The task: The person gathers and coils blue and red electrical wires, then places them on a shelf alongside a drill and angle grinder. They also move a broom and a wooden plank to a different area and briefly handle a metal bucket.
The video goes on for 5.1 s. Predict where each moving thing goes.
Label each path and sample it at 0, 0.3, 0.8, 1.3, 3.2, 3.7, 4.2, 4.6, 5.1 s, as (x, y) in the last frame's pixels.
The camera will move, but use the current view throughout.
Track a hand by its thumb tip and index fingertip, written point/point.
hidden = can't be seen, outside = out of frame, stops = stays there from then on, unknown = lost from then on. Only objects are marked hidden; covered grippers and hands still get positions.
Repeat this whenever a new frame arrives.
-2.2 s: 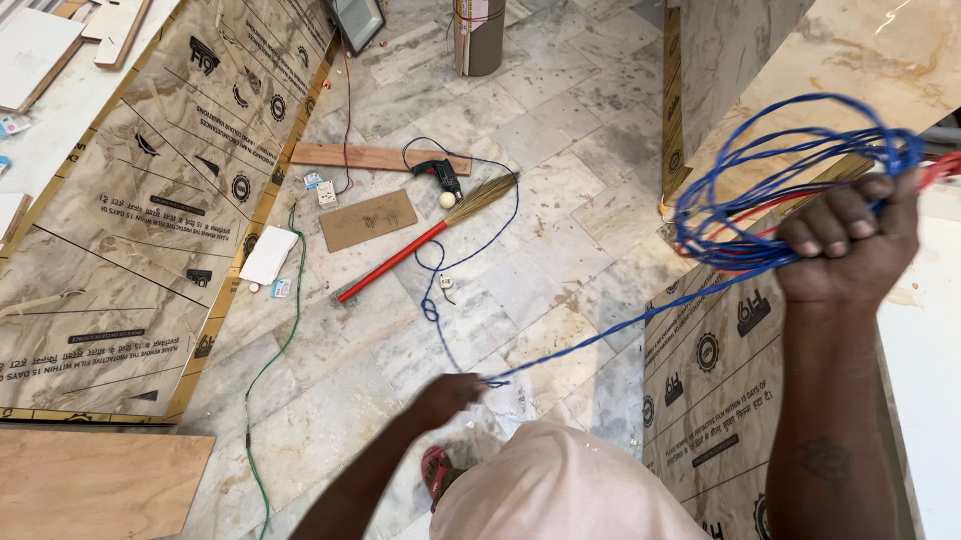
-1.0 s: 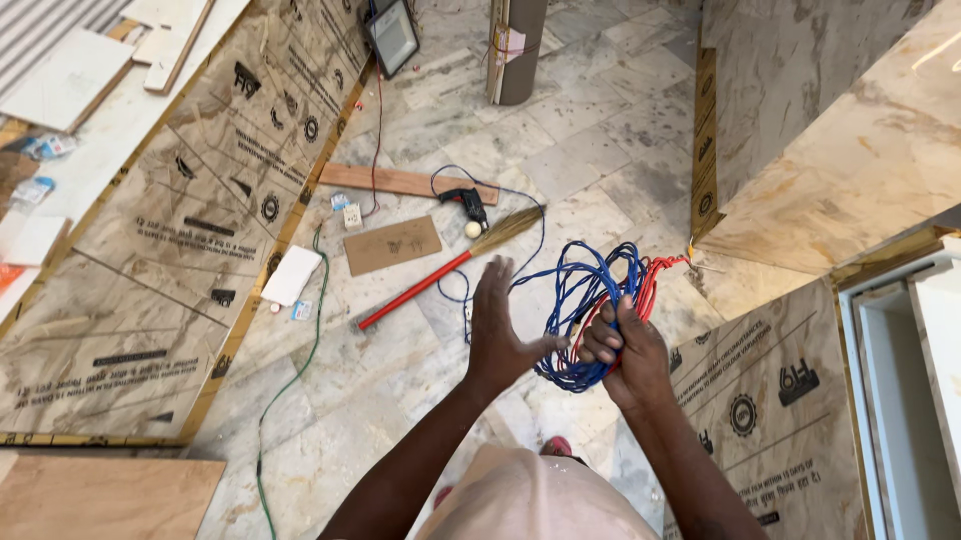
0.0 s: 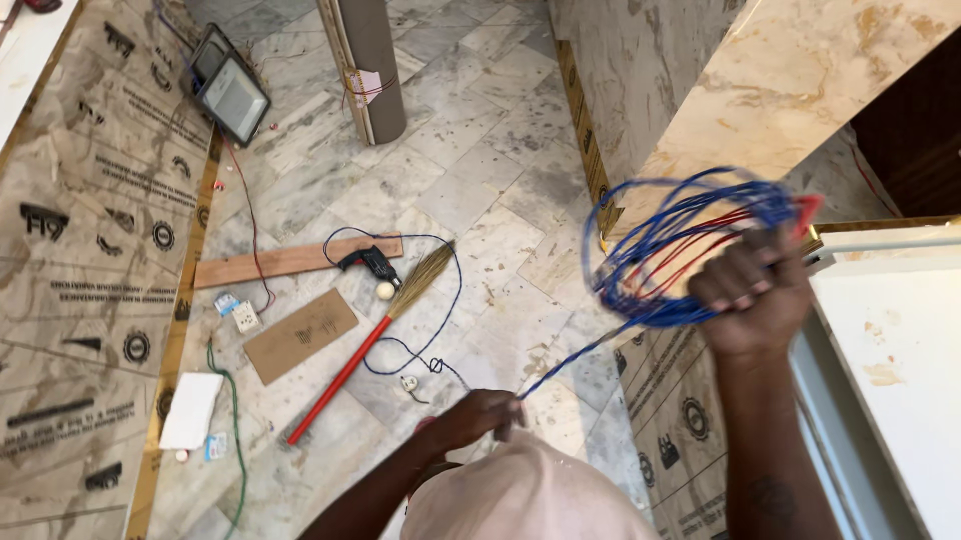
coil of blue and red wire: (694, 247) (737, 222) (531, 287) (496, 282) (763, 179) (663, 128) (544, 114) (568, 96) (542, 72)
left hand: (509, 402)/(515, 421) (393, 350)/(387, 364) (521, 307)/(515, 312) (509, 295)/(475, 241) (436, 231)/(441, 234) (485, 151)/(492, 164) (516, 112)/(507, 113) (463, 105)/(468, 110) (495, 87)/(486, 60)
right hand: (791, 231)/(770, 271) (777, 215)/(761, 251) (543, 270)/(524, 274) (544, 271)/(529, 297) (852, 157)/(836, 173) (665, 124)/(652, 143) (508, 125)/(515, 137) (552, 83)/(553, 99) (526, 71)/(527, 85)

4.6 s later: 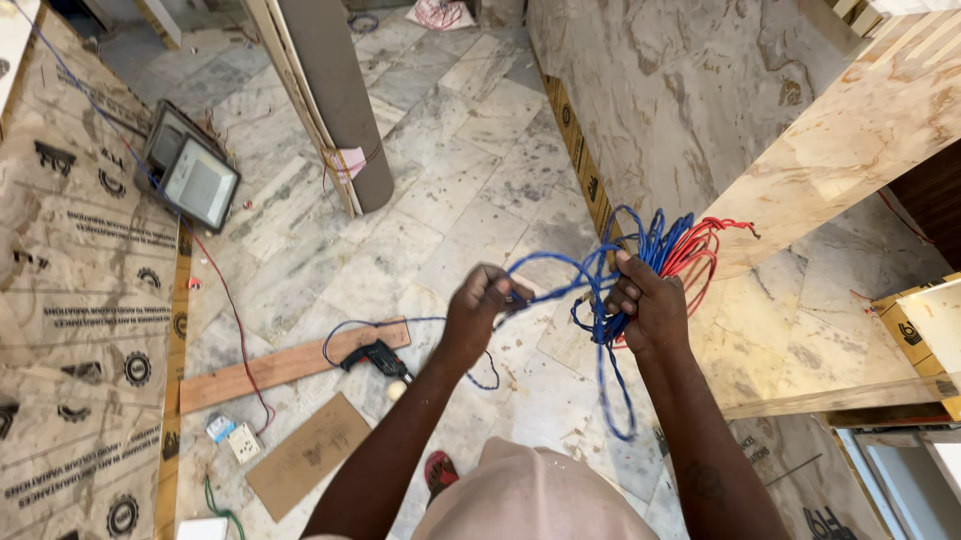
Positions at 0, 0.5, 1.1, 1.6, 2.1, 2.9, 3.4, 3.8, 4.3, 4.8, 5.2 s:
coil of blue and red wire: (646, 273) (618, 258) (640, 255) (600, 269) (622, 277) (637, 268) (590, 299) (595, 288) (584, 281) (580, 282) (547, 296)
left hand: (511, 281)/(516, 281) (558, 276)/(544, 244) (546, 275)/(543, 269) (566, 280)/(555, 278) (524, 308)/(513, 308) (501, 319)/(496, 315) (500, 297)/(492, 295) (508, 312)/(511, 294) (565, 325)/(569, 299) (566, 295)/(559, 293) (549, 313)/(531, 305)
right hand: (623, 255)/(624, 272) (595, 253)/(597, 268) (621, 235)/(620, 251) (577, 265)/(587, 288) (623, 253)/(620, 259) (649, 243)/(650, 244) (647, 269)/(604, 275) (591, 300)/(587, 315) (571, 320)/(577, 325) (546, 363)/(557, 344) (567, 301)/(575, 302)

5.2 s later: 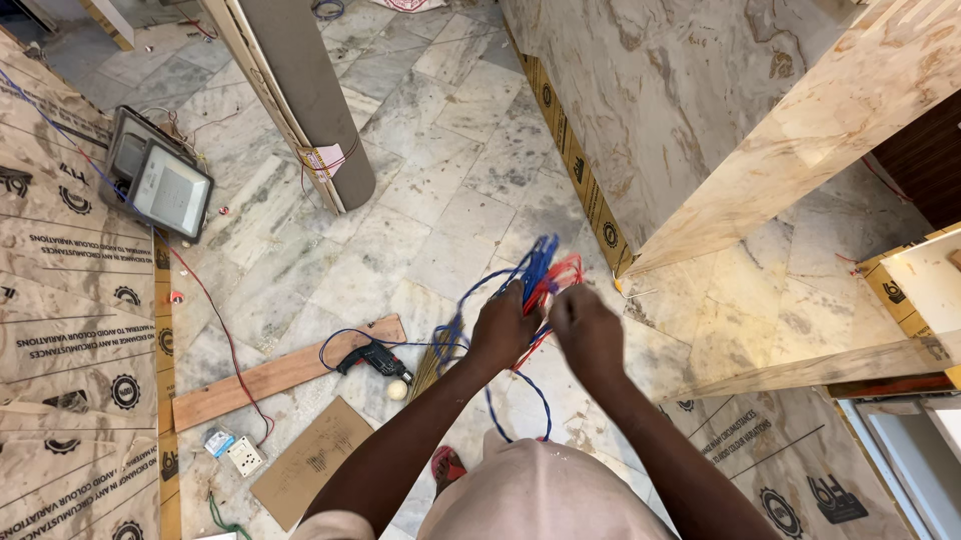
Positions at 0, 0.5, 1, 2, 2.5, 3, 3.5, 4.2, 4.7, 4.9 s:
coil of blue and red wire: (538, 293) (516, 279) (408, 144) (651, 200) (622, 253) (600, 293) (599, 293) (673, 242) (802, 225) (676, 266)
left hand: (541, 310)/(522, 302) (484, 290)/(479, 277) (416, 166)/(404, 153) (624, 263)/(625, 209) (560, 261)/(533, 204) (604, 265)/(609, 210) (614, 367)/(580, 345) (573, 362)/(561, 316) (422, 340)/(399, 350) (476, 293)/(468, 311)
right hand: (557, 298)/(566, 299) (575, 285)/(574, 299) (554, 328)/(568, 330) (649, 205)/(627, 215) (696, 229)/(658, 248) (662, 240)/(633, 270) (654, 240)/(624, 255) (794, 228)/(766, 251) (869, 225)/(848, 254) (667, 267)/(675, 296)

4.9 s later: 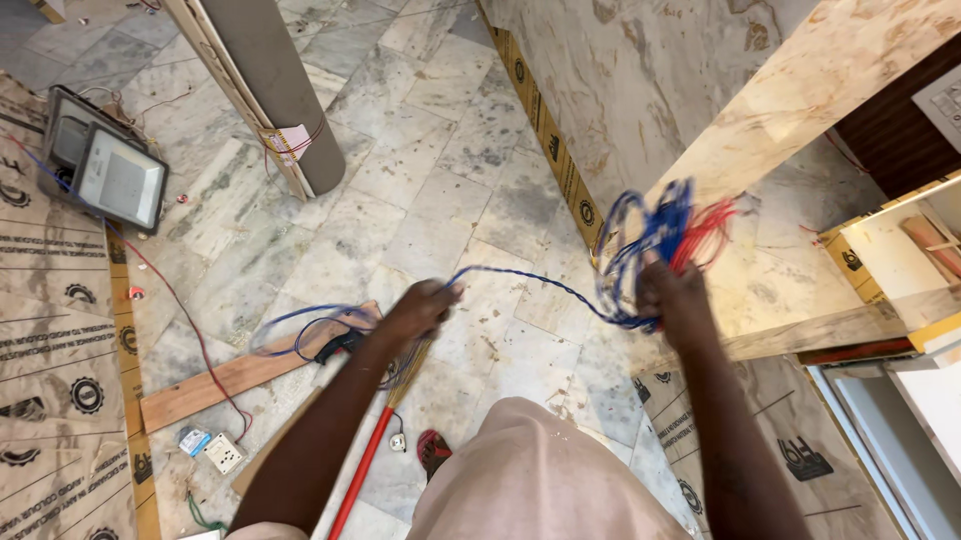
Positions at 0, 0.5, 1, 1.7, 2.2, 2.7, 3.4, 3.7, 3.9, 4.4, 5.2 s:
coil of blue and red wire: (658, 252) (592, 292) (650, 258) (854, 271) (658, 248) (648, 280) (579, 314) (573, 312) (577, 310) (764, 224) (615, 305)
left hand: (458, 289)/(451, 308) (583, 329)/(569, 325) (504, 308)/(507, 279) (221, 305)/(216, 310) (591, 358)/(586, 330) (527, 332)/(508, 269) (576, 273)/(574, 222) (552, 257)/(556, 223) (553, 259)/(548, 214) (516, 415)/(510, 414) (562, 315)/(565, 324)
right hand: (649, 254)/(658, 283) (602, 285)/(586, 297) (718, 255)/(690, 275) (953, 256)/(902, 273) (746, 232)/(715, 246) (725, 265)/(707, 290) (613, 298)/(611, 332) (599, 308)/(583, 313) (622, 285)/(604, 311) (901, 242)/(855, 274) (613, 303)/(602, 329)

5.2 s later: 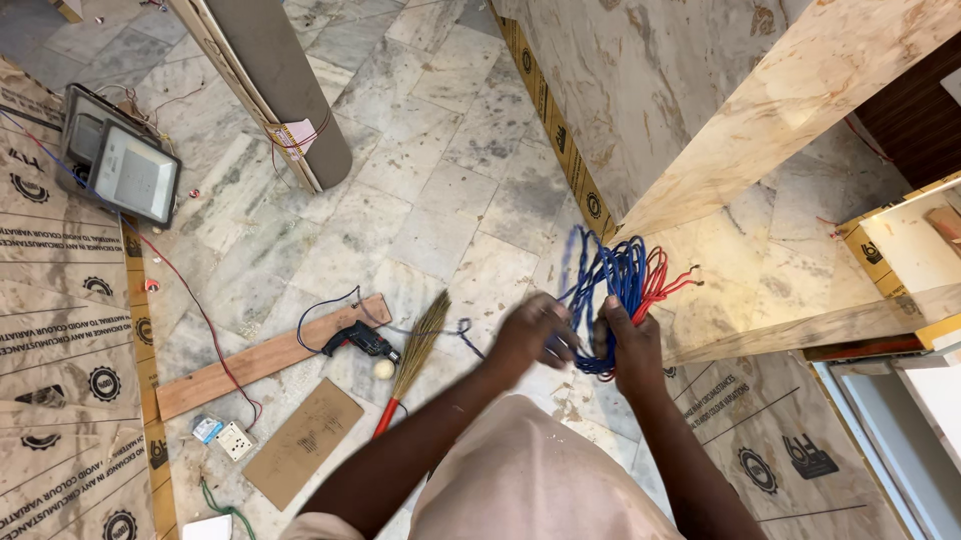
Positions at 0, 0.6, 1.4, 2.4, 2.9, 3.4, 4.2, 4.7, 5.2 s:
coil of blue and red wire: (616, 300) (606, 313) (801, 262) (464, 301) (405, 285) (313, 178) (285, 243) (330, 276) (300, 257)
left hand: (562, 309)/(565, 318) (612, 362)/(595, 357) (435, 369)/(433, 369) (452, 305)/(457, 298) (418, 333)/(386, 311) (383, 286)/(386, 292) (316, 290)/(316, 290) (327, 277)/(326, 284) (352, 301)/(345, 305)
right hand: (613, 298)/(603, 324) (612, 309)/(609, 322) (924, 290)/(893, 320) (463, 307)/(456, 308) (412, 260)/(417, 273) (298, 118)/(298, 129) (304, 250)/(315, 240) (335, 269)/(337, 275) (290, 228)/(298, 229)

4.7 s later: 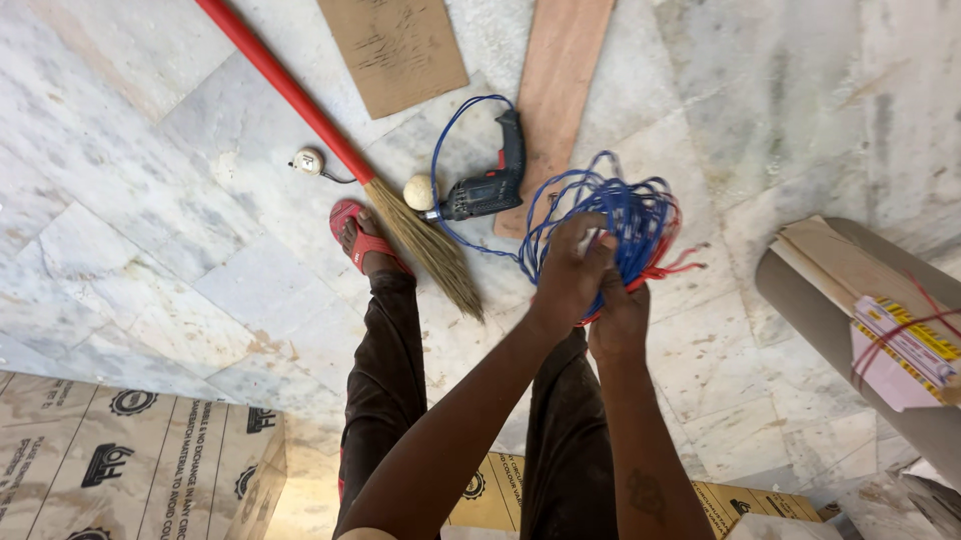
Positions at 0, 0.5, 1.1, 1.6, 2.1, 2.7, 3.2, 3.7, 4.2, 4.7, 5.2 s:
coil of blue and red wire: (608, 240) (717, 210) (745, 204) (649, 159) (644, 216) (597, 324) (641, 445) hidden hidden hidden hidden
dark electric drill: (490, 186) (490, 186) (510, 149) (559, 168) (547, 180) (524, 246) (230, 419) hidden hidden hidden hidden
left hand: (610, 236)/(601, 218) (540, 217)/(547, 197) (600, 104)/(586, 105) (624, 148)/(602, 119) (542, 197)/(529, 197) (499, 203)/(520, 212) (206, 342)/(330, 293) unknown
right hand: (612, 260)/(600, 251) (802, 248)/(779, 264) (681, 214)/(681, 253) (628, 202)/(619, 181) (646, 246)/(626, 252) (618, 363)/(608, 379) (672, 464)/(667, 507) unknown

